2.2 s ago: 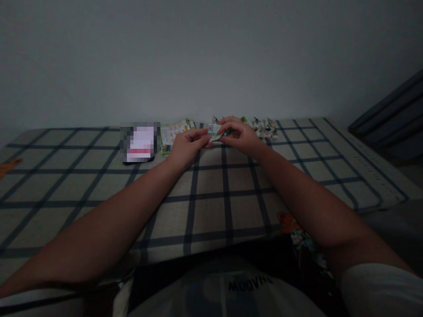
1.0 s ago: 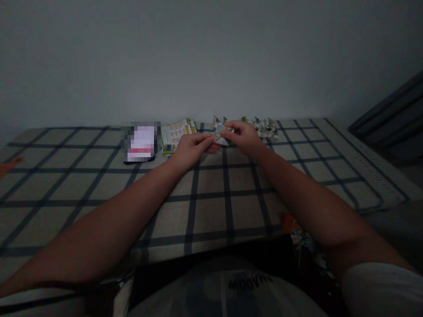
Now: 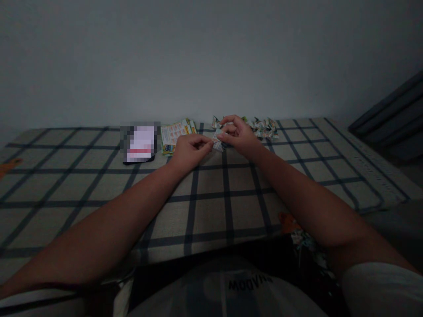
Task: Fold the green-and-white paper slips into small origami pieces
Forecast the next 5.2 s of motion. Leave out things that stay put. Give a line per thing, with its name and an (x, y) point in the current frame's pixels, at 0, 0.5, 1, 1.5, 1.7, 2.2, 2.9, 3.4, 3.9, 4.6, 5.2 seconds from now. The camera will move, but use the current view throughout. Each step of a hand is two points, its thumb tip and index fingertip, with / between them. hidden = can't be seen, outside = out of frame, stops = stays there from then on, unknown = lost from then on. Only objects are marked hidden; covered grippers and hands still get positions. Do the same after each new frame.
right hand: (216, 137)/(220, 126) (218, 131)/(219, 132) (216, 136)/(219, 138) (219, 132)/(220, 135) (220, 131)/(221, 136) (220, 131)/(223, 136) (220, 130)/(224, 136) (221, 130)/(220, 131) (219, 132)/(220, 133) (221, 130)/(221, 133) (218, 134)/(222, 138)

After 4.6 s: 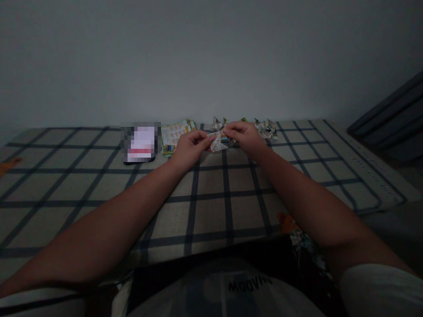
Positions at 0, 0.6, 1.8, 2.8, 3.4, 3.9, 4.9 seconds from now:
folded green-and-white paper slip: (220, 141) (220, 143) (216, 138) stops
left hand: (218, 137)/(211, 143) (219, 141)/(212, 145) (219, 143)/(209, 145) (216, 141)/(208, 145) (213, 135)/(204, 147) (207, 132)/(206, 146) (208, 134)/(208, 124)
right hand: (221, 131)/(222, 134) (219, 135)/(222, 139) (216, 142)/(227, 144) (215, 142)/(224, 146) (215, 143)/(220, 146) (218, 141)/(223, 144) (224, 139)/(217, 139)

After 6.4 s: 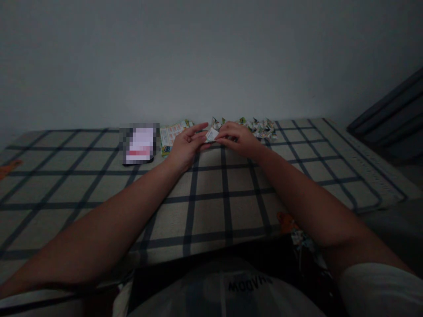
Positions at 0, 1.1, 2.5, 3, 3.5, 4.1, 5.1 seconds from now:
folded green-and-white paper slip: (211, 136) (214, 136) (217, 143) (219, 145) (215, 139) (213, 135) (193, 131)
left hand: (208, 138)/(207, 124) (214, 142)/(211, 130) (216, 143)/(214, 141) (219, 147)/(216, 149) (214, 140)/(211, 142) (210, 138)/(208, 140) (191, 129)/(189, 133)
right hand: (216, 143)/(214, 141) (215, 138)/(218, 138) (218, 137)/(223, 141) (220, 135)/(228, 145) (215, 140)/(220, 143) (212, 139)/(218, 144) (195, 134)/(201, 147)

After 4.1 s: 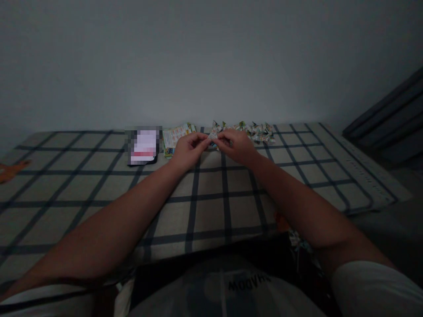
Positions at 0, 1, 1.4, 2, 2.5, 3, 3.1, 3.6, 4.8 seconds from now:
folded green-and-white paper slip: (213, 138) (195, 133) (194, 132) (195, 132) (200, 142) (203, 144) (204, 143) (197, 136) (196, 138)
left hand: (211, 141)/(209, 143) (193, 132)/(191, 136) (195, 131)/(190, 137) (195, 131)/(192, 139) (201, 138)/(196, 144) (203, 142)/(199, 148) (202, 139)/(199, 147) (194, 131)/(196, 131) (192, 137)/(196, 129)
right hand: (213, 142)/(218, 147) (197, 137)/(202, 149) (194, 138)/(201, 147) (195, 138)/(203, 149) (196, 136)/(206, 145) (202, 130)/(207, 145) (202, 128)/(206, 144) (195, 134)/(198, 137) (201, 139)/(194, 132)

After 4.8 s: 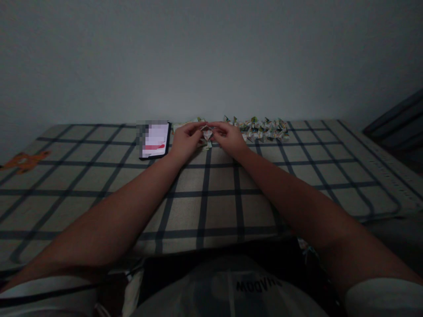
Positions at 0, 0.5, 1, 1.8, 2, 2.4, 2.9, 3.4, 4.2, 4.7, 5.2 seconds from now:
left hand: (204, 132)/(207, 124) (211, 131)/(205, 117) (213, 132)/(211, 131) (210, 132)/(205, 144) (207, 132)/(202, 143) (210, 136)/(201, 146) (211, 130)/(205, 143) unknown
right hand: (213, 133)/(205, 126) (215, 128)/(209, 123) (212, 127)/(211, 123) (208, 124)/(214, 133) (205, 129)/(217, 141) (209, 134)/(216, 143) (209, 123)/(220, 137) (211, 122)/(214, 132) (216, 117)/(217, 126) (211, 127)/(212, 123) (206, 130)/(207, 132)

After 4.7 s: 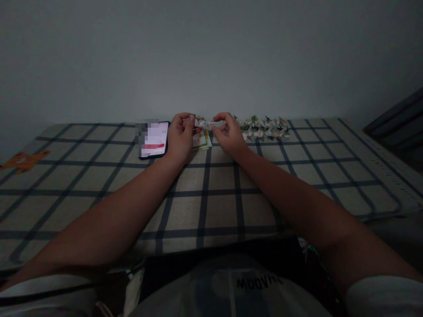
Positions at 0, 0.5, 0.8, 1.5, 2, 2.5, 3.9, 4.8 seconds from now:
folded green-and-white paper slip: (205, 125) (204, 125) (204, 124) (205, 124) (204, 124) (207, 124) (204, 127) (210, 133)
left hand: (195, 114)/(193, 117) (199, 116)/(196, 118) (208, 122)/(198, 117) (211, 123)/(205, 132) (203, 118)/(203, 129) (211, 124)/(203, 131) (204, 128)/(204, 130) (208, 135)/(208, 140)
right hand: (211, 126)/(212, 122) (206, 129)/(207, 131) (209, 124)/(212, 127) (209, 125)/(212, 129) (205, 126)/(210, 133) (205, 129)/(211, 136) (209, 129)/(217, 142) (213, 134)/(215, 137)

